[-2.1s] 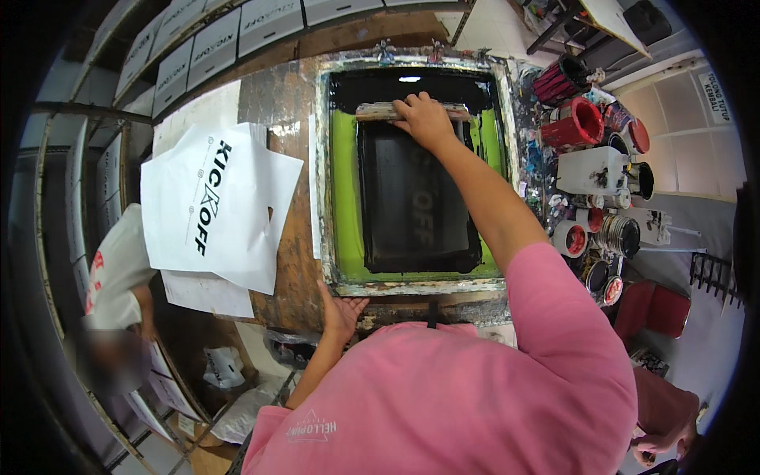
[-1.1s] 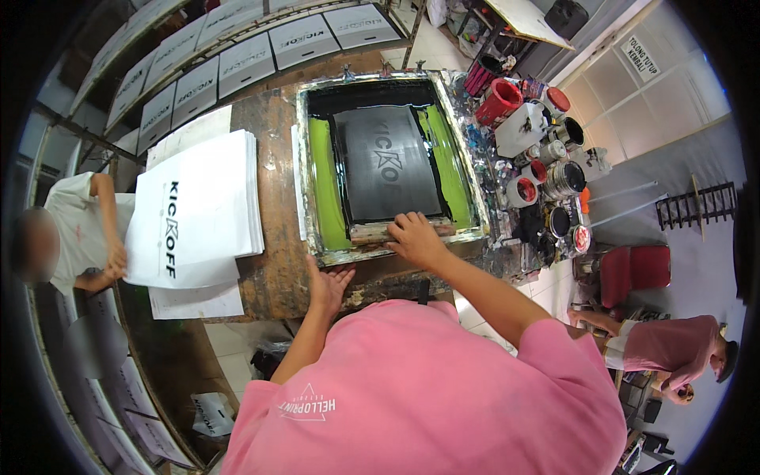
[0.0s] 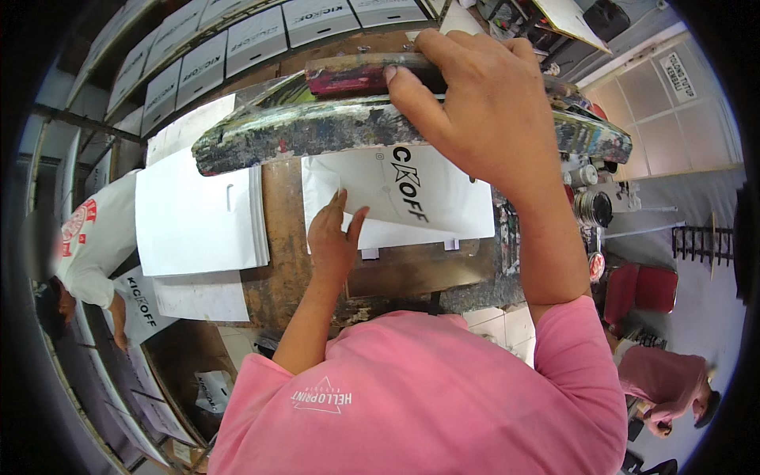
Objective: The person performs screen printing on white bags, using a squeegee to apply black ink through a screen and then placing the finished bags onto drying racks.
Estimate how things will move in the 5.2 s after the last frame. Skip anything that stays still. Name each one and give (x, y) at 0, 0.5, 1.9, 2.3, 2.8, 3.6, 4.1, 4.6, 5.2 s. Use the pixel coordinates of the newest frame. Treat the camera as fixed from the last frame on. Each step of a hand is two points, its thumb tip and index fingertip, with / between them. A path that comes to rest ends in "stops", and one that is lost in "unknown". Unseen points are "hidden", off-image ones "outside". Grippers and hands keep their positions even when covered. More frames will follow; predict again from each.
wooden squeegee: (416, 74) (403, 90) (397, 161) (398, 154) (423, 246) (425, 73) (412, 85) (424, 201) (390, 112)
screen printing frame: (410, 113) (392, 108) (399, 169) (399, 169) (408, 176) (412, 104) (403, 102) (395, 157) (398, 170)
white plastic bag: (398, 192) (279, 218) (218, 215) (218, 215) (218, 215) (218, 215) hidden hidden hidden
white plastic bag: hidden (397, 209) hidden hidden hidden (401, 196) (289, 216) (224, 225) (224, 225)
left hand: (360, 216)/(340, 197) (205, 260)/(185, 239) (310, 275)/(341, 280) (312, 273)/(343, 274) (291, 290)/(325, 265) (359, 214)/(340, 185) (211, 262)/(190, 234) (283, 278)/(315, 235) (310, 278)/(335, 285)
right hand: (398, 82)/(436, 76) (407, 96)/(436, 79) (383, 176)/(382, 154) (380, 164)/(388, 154) (405, 255)/(414, 230) (394, 79)/(435, 63) (400, 86)/(436, 62) (423, 216)/(422, 179) (380, 121)/(376, 109)

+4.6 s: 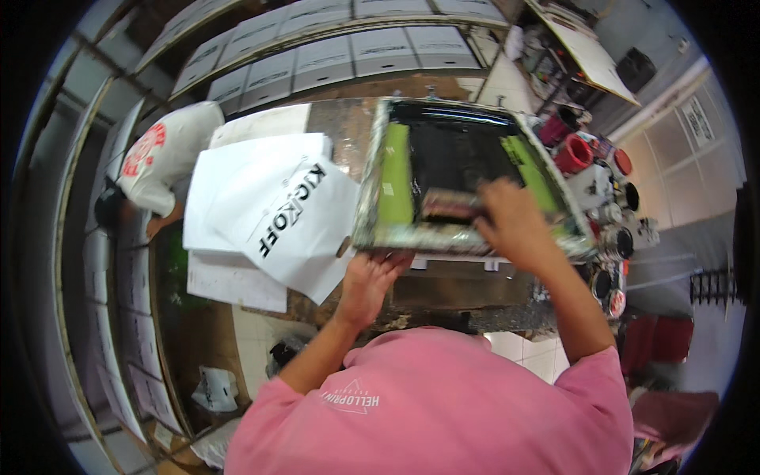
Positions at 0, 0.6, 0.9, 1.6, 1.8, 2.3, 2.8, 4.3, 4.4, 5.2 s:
wooden squeegee: (484, 209) (452, 145) (453, 202) (467, 266) (490, 231) (499, 133) (497, 106) (453, 178) (453, 171) (479, 252)
screen printing frame: (463, 172) (453, 196) (453, 196) (463, 197) (472, 180) (483, 147) (478, 132) (454, 198) (454, 198) (468, 188)
white plastic bag: hidden hidden hidden hidden hidden (453, 221) (409, 216) (284, 209) stops
left hand: (350, 256)/(383, 228) (358, 279)/(376, 296) (360, 278)/(378, 291) (370, 273)/(387, 272) (381, 286)/(384, 247) (418, 254)/(388, 228) (325, 235)/(309, 205) (362, 277)/(389, 288) (361, 277)/(389, 288) (356, 274)/(388, 258)
right hand: (482, 222)/(485, 191) (442, 151)/(440, 140) (443, 213)/(443, 192) (452, 277)/(460, 262) (471, 236)/(485, 222) (489, 133)/(510, 131) (494, 106)/(513, 99) (442, 189)/(444, 171) (441, 183)/(444, 166) (463, 259)/(476, 239)

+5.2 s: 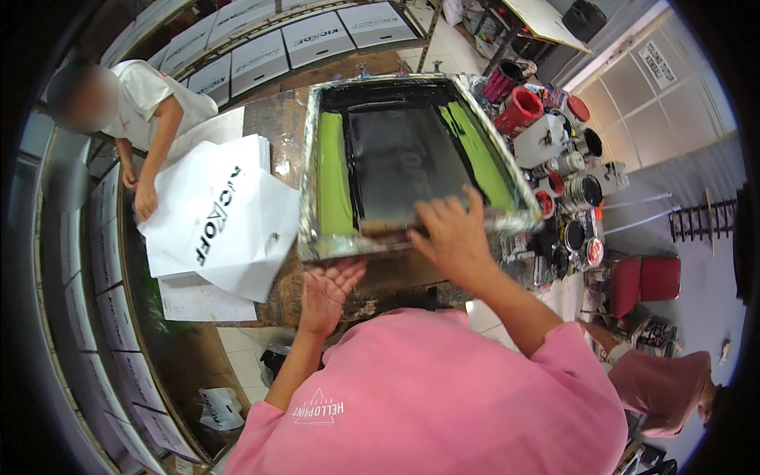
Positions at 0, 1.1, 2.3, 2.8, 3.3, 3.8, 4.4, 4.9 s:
wooden squeegee: (425, 224) (407, 52) (404, 155) (391, 142) (413, 245) (430, 211) (408, 82) (404, 47)
screen printing frame: (404, 160) (402, 80) (399, 172) (399, 172) (399, 172) (409, 156) (408, 109) (401, 89)
white plastic bag: hidden (365, 197) (229, 217) (229, 217) (229, 217) (229, 217) (229, 217) hidden
white plastic bag: hidden (462, 145) hidden hidden hidden hidden (401, 173) (371, 110)
left hand: (304, 272)/(336, 248) (277, 235)/(260, 213) (310, 269)/(341, 270) (310, 273)/(343, 274) (310, 266)/(341, 269) (287, 265)/(326, 245) (370, 236)/(340, 216) (318, 218)/(307, 198)
right hand: (410, 234)/(420, 211) (392, 51)/(422, 41) (405, 163)/(393, 148) (381, 156)/(380, 140) (403, 257)/(402, 236) (409, 224)/(422, 208) (390, 87)/(422, 75) (387, 53)/(421, 43)

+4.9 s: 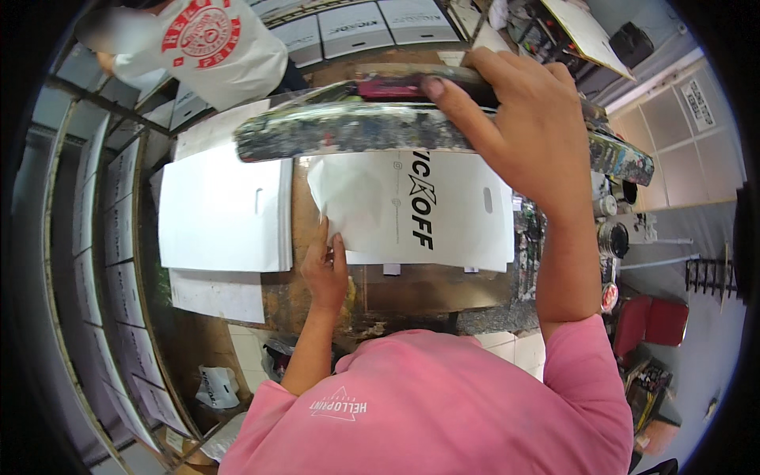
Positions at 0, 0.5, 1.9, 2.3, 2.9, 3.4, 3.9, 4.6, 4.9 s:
wooden squeegee: (457, 88) (464, 115) (461, 142) (456, 135) (462, 105) (454, 105) (459, 121) (450, 231) (436, 226)
screen printing frame: (442, 116) (449, 126) (452, 139) (447, 135) (455, 118) (451, 115) (453, 128) (437, 186) (428, 194)
white plastic bag: (410, 204) (391, 234) (309, 234) (251, 228) (248, 178) (248, 178) (248, 178) (248, 178) hidden
white plastic bag: hidden hidden (443, 263) (443, 263) (422, 220) (431, 215) (430, 216) hidden hidden
left hand: (337, 240)/(326, 218) (317, 235)/(296, 231) (216, 228)/(207, 219) (181, 238)/(173, 238) (436, 285)/(430, 237) (446, 280)/(441, 237) (448, 280)/(449, 246) (271, 284)/(336, 247) (325, 283)/(358, 284)
right hand: (436, 96)/(477, 83) (442, 121)/(483, 108) (444, 146)/(479, 134) (442, 145)/(478, 126) (437, 111)/(476, 88) (441, 98)/(479, 102) (440, 118)/(481, 121) (432, 240)/(445, 202) (425, 235)/(422, 217)

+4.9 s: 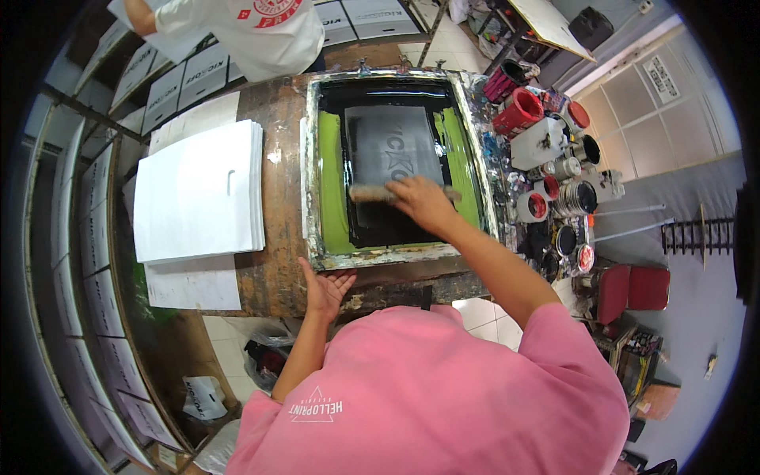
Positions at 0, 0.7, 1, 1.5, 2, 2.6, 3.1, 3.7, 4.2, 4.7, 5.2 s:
wooden squeegee: (404, 194) (391, 136) (399, 209) (408, 239) (425, 161) (412, 75) (404, 84) (410, 244) (394, 173) (391, 146) (425, 179)
screen printing frame: (395, 166) (395, 166) (395, 166) (395, 166) (406, 136) (402, 106) (406, 107) (398, 165) (394, 169) (394, 169) (403, 139)
white plastic bag: hidden hidden hidden hidden (379, 212) (393, 188) (254, 197) (219, 181) stops
left hand: (299, 258)/(331, 263) (302, 268)/(337, 275) (303, 265)/(329, 277) (304, 255)/(338, 253) (359, 247)/(331, 217) (328, 197)/(317, 179) (180, 236)/(162, 220) (297, 255)/(333, 253) (301, 259)/(332, 271) (298, 261)/(328, 267) (262, 250)/(309, 218)
right hand: (393, 203)/(389, 187) (377, 147)/(377, 132) (389, 224)/(385, 200) (393, 252)/(397, 235) (396, 170)/(419, 150) (391, 76)/(421, 66) (398, 86)/(424, 76) (394, 252)/(401, 236) (381, 186)/(381, 167) (374, 152)/(384, 145) (400, 189)/(416, 168)

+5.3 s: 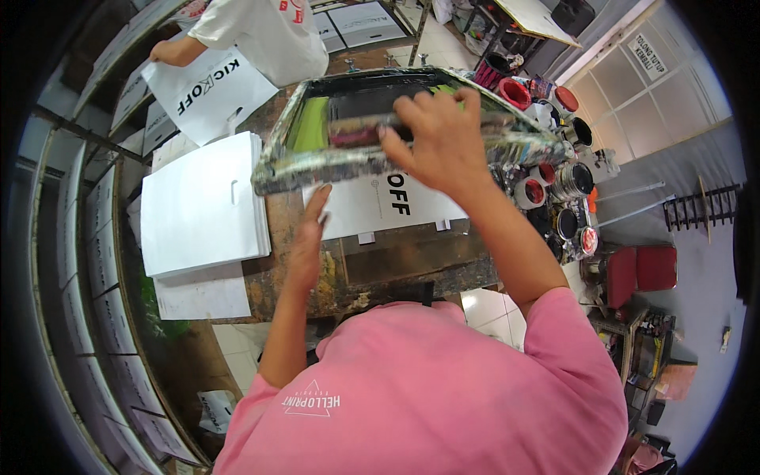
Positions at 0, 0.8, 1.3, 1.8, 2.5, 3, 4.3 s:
wooden squeegee: (413, 127) (376, 40) (381, 68) (412, 198) (381, 146) (403, 231) (375, 44)
screen printing frame: (398, 125) (380, 88) (379, 94) (391, 154) (385, 165) (385, 165) (380, 88)
white plastic bag: (386, 202) (373, 168) (237, 231) (210, 198) (210, 198) (210, 198) hidden
white plastic bag: hidden hidden (349, 172) hidden hidden hidden (374, 159)
left hand: (308, 228)/(313, 198) (305, 217)/(287, 194) (170, 246)/(149, 230) (299, 257)/(333, 245) (309, 267)/(339, 272) (313, 258)/(343, 259) (319, 208)/(309, 191)
right hand: (385, 137)/(403, 118) (366, 39)/(390, 27) (375, 67)/(394, 50) (405, 203)/(395, 183) (370, 160)/(368, 142) (391, 245)/(395, 228) (367, 45)/(394, 36)

